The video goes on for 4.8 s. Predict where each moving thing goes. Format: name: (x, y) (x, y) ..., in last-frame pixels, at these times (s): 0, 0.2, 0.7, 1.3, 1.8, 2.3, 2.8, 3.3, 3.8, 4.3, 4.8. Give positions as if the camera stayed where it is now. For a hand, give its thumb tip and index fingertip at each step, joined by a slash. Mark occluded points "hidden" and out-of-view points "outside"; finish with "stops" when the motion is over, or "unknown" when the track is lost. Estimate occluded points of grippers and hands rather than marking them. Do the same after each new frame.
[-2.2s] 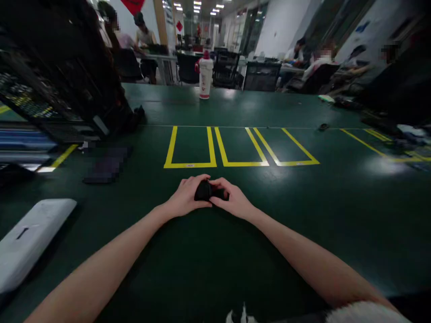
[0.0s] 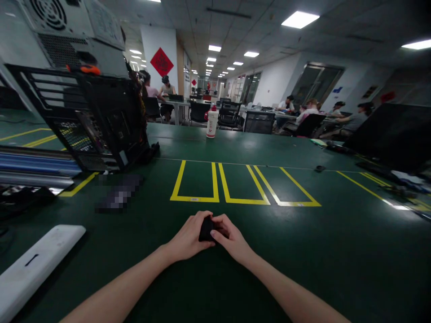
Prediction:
left hand: (213, 244)/(215, 215) (213, 246)/(215, 216) (213, 244)/(214, 215) (212, 243)/(215, 215) (209, 250)/(213, 221) (208, 252)/(213, 223) (208, 251)/(213, 222) (208, 251)/(213, 221) (207, 251)/(213, 223) (208, 252)/(213, 223) (207, 248)/(211, 219)
right hand: (213, 232)/(211, 223) (214, 228)/(212, 225) (213, 232)/(210, 224) (214, 236)/(211, 224) (211, 237)/(208, 226) (211, 238)/(209, 229) (211, 241)/(209, 230) (211, 246)/(208, 230) (210, 245)/(207, 230) (210, 242)/(207, 230) (209, 237)/(206, 224)

